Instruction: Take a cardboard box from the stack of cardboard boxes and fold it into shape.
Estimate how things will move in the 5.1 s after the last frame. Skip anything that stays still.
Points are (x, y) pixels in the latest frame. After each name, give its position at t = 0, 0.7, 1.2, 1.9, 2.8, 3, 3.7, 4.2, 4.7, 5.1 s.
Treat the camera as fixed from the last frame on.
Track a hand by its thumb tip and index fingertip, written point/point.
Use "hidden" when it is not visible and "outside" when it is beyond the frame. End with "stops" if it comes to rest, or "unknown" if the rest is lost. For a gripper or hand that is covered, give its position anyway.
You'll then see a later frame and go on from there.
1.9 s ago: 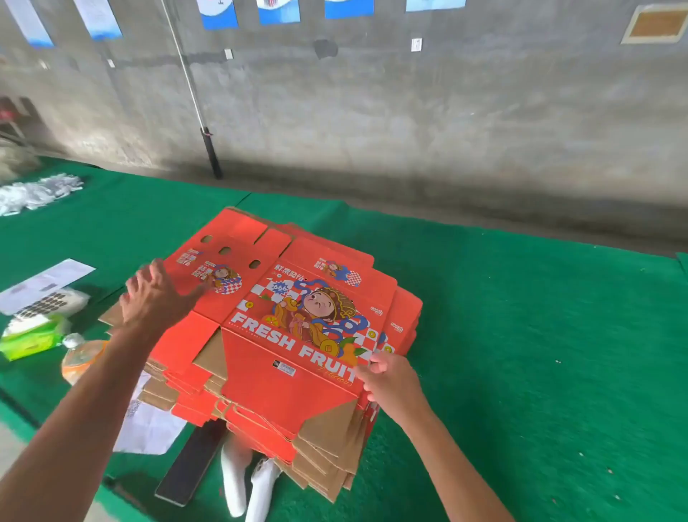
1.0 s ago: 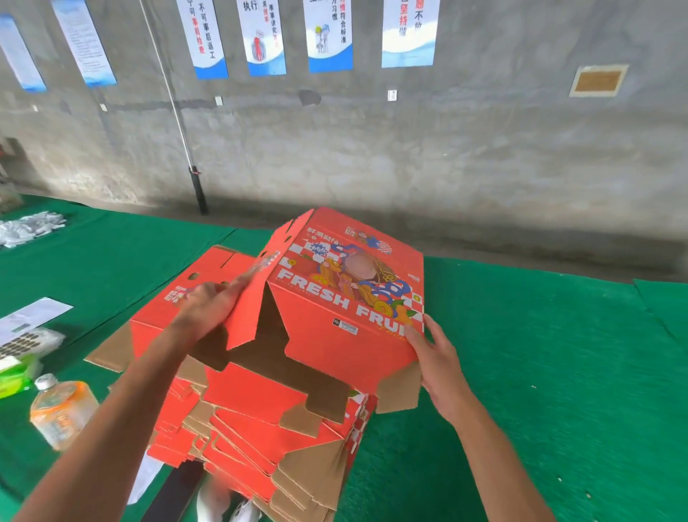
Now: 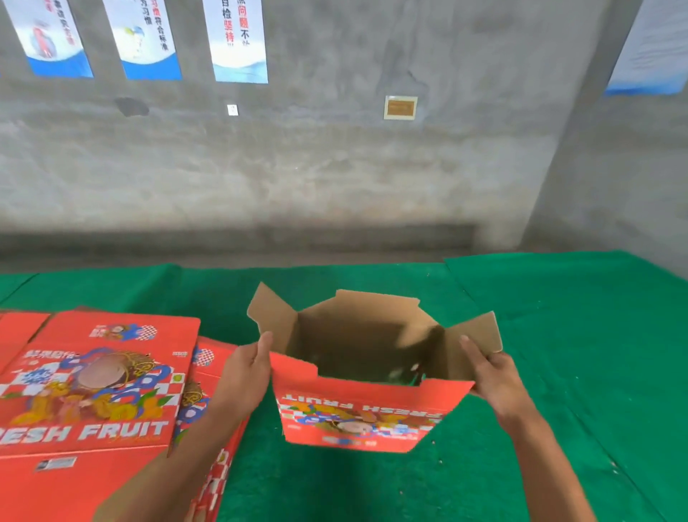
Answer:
red Fresh Fruit cardboard box: (365, 377) (382, 415) (379, 402) (380, 406) (367, 410) (367, 415) (368, 420) (355, 414) (339, 362) (356, 359)
left hand: (268, 330)/(262, 369) (290, 362)/(295, 348) (308, 348)/(282, 340) (330, 356)/(314, 327) (325, 374)/(344, 357) (317, 378)/(326, 323) (354, 368)/(334, 343) (335, 360)/(305, 348) (288, 337)/(285, 350) (328, 352)/(333, 351)
right hand: (461, 342)/(450, 357) (456, 370)/(459, 344) (456, 339)/(445, 357) (419, 378)/(434, 345) (404, 377)/(401, 349) (408, 377)/(403, 343) (382, 376)/(406, 351) (419, 387)/(417, 429) (395, 315)/(391, 327) (345, 407)/(339, 369)

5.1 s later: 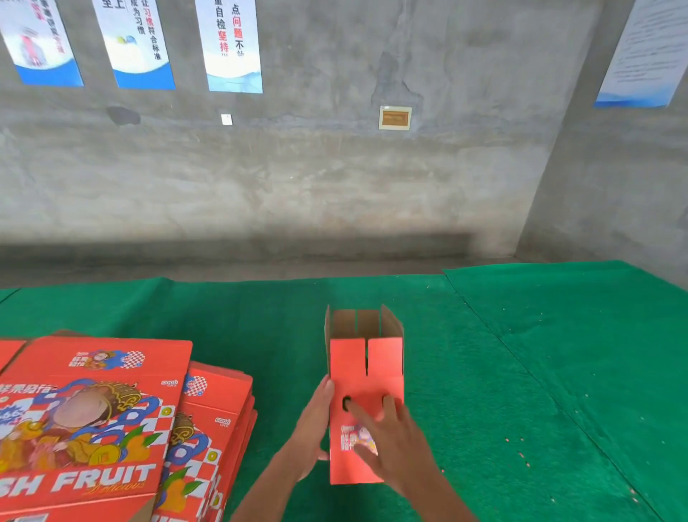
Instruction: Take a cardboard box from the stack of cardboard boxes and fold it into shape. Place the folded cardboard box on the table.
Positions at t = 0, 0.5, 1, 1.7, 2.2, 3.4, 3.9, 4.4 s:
red Fresh Fruit cardboard box: (365, 393) (370, 357) (371, 329) (460, 426) stops
red Fresh Fruit cardboard box: (81, 428) (81, 428) (81, 428) (81, 428) (13, 455) (345, 363) (382, 351) (393, 455)
left hand: (332, 379)/(336, 377) (349, 383)/(354, 383) (355, 345)/(361, 348) (98, 419)/(72, 394) (11, 444)/outside (260, 344)/(262, 362) (202, 277)/(217, 298) (222, 386)/(227, 365)
right hand: (352, 442)/(344, 399) (360, 457)/(361, 408) (372, 402)/(374, 387) (175, 448)/(185, 422) (127, 447)/(143, 444) (440, 327)/(427, 335) unknown

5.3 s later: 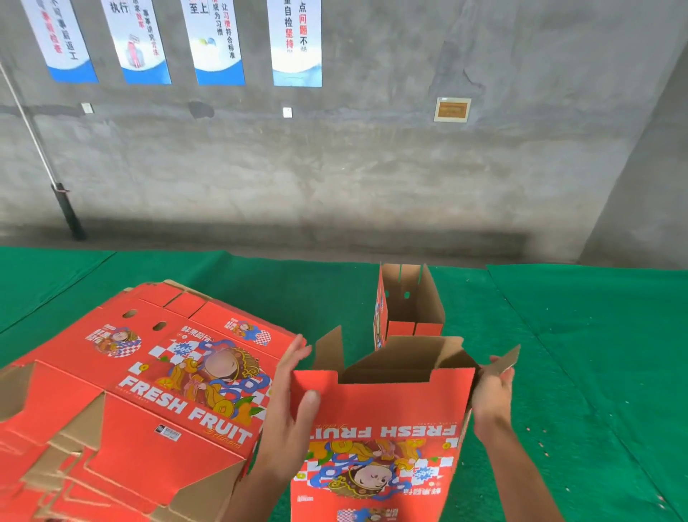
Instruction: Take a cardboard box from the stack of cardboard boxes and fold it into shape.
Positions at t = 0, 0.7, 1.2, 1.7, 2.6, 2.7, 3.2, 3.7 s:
red Fresh Fruit cardboard box: (378, 430) (393, 420) (400, 423) (405, 425) (402, 444) (400, 444) (404, 445) (379, 441)
left hand: (315, 379)/(307, 349) (352, 381)/(330, 330) (360, 380)/(345, 340) (363, 391)/(369, 350) (351, 382)/(369, 369) (361, 382)/(370, 367) (373, 379)/(359, 354) (342, 373)/(329, 352)
right hand: (488, 366)/(489, 357) (483, 357)/(464, 345) (449, 373)/(436, 361) (436, 345)/(442, 359) (434, 412)/(431, 379) (428, 412)/(433, 376) (464, 372)/(465, 393) (458, 410)/(446, 451)

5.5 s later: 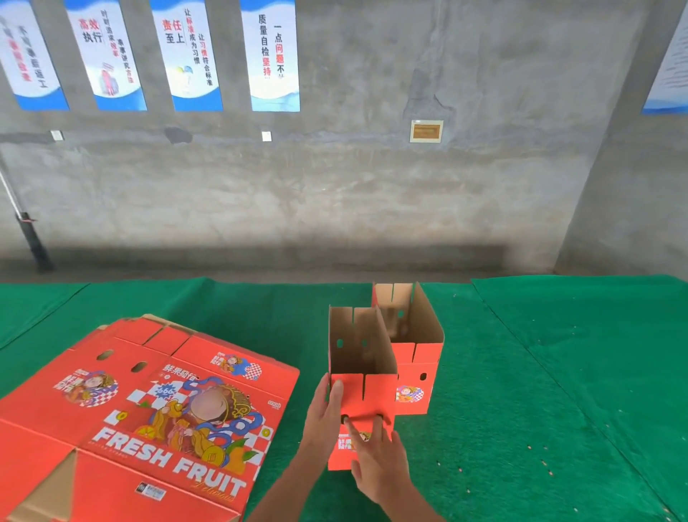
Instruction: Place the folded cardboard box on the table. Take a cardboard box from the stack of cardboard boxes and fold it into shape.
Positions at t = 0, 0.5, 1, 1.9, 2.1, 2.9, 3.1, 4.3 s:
red Fresh Fruit cardboard box: (361, 382) (365, 361) (374, 376) stops
red Fresh Fruit cardboard box: (151, 414) (151, 414) (151, 414) (281, 356) (337, 350) (413, 483) outside outside
right hand: (353, 456)/(348, 412) (355, 435)/(356, 396) (276, 419)/(286, 430) (367, 326)/(365, 321) (443, 321)/(441, 324) (602, 432)/(559, 481) (519, 451)/(503, 483) (487, 448)/(488, 413)

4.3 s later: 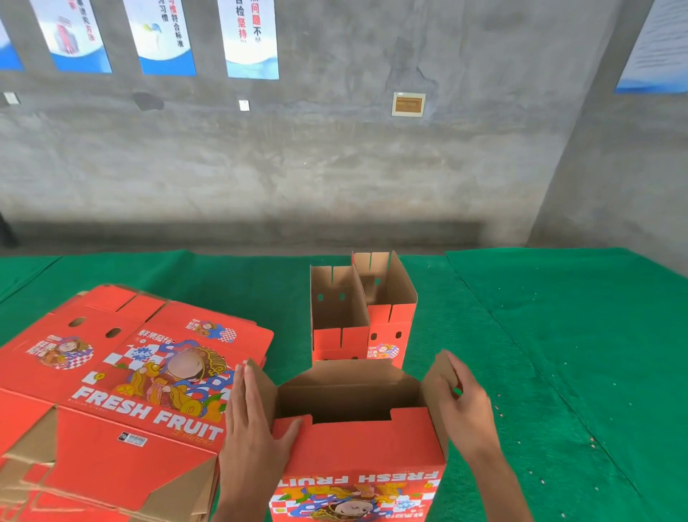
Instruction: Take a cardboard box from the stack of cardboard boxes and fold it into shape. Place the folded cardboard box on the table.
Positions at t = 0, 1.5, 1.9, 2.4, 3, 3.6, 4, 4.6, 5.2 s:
red Fresh Fruit cardboard box: (355, 447) (363, 459) (362, 460) (355, 466) (335, 455) (320, 389) (312, 403) (291, 388) (326, 364)
left hand: (307, 425)/(252, 367) (301, 422)/(311, 379) (340, 430)/(317, 382) (320, 404)/(302, 378) (283, 406)/(270, 387) (240, 424)/(243, 404) (264, 432)/(266, 413) (286, 417)/(272, 408) (304, 391)/(293, 359)
right hand: (439, 384)/(442, 357) (404, 395)/(406, 403) (375, 417)/(387, 389) (424, 410)/(417, 439) (403, 408)/(411, 461) (345, 412)/(339, 356) (311, 445)/(299, 391) outside/(283, 459) (331, 449)/(321, 408)

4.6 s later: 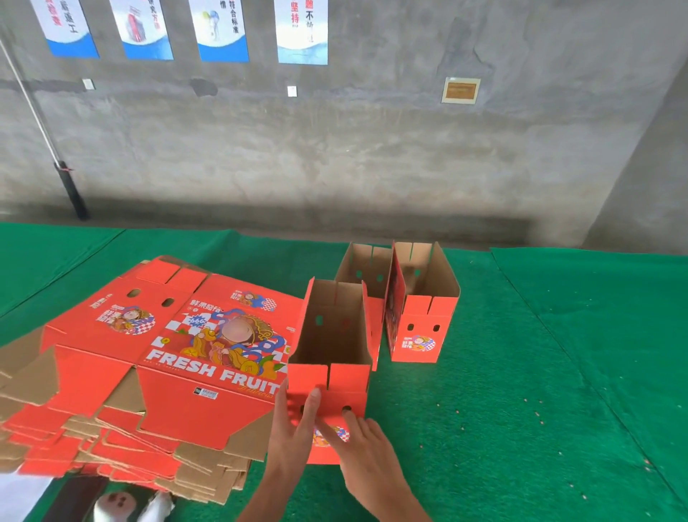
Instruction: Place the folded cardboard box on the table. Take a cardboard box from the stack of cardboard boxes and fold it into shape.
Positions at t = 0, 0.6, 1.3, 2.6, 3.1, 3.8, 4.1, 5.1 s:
red Fresh Fruit cardboard box: (328, 368) (362, 349) (372, 331) (372, 331) (372, 331) (372, 331) (372, 331) hidden
red Fresh Fruit cardboard box: (183, 347) (183, 347) (183, 347) (201, 341) (246, 356) (243, 354) (244, 346) (359, 397)
left hand: (324, 394)/(310, 384) (341, 372)/(332, 340) (299, 339)/(299, 316) (153, 381)/(126, 348) (179, 409)/(172, 368) (126, 399)/(154, 362) (129, 355)/(158, 345) (217, 307)/(200, 284)
right hand: (346, 508)/(318, 433) (363, 431)/(355, 391) (309, 362)/(316, 351) (279, 384)/(299, 355) (318, 396)/(338, 356) (308, 437)/(324, 367) (281, 422)/(338, 334) (499, 321)/(494, 356)

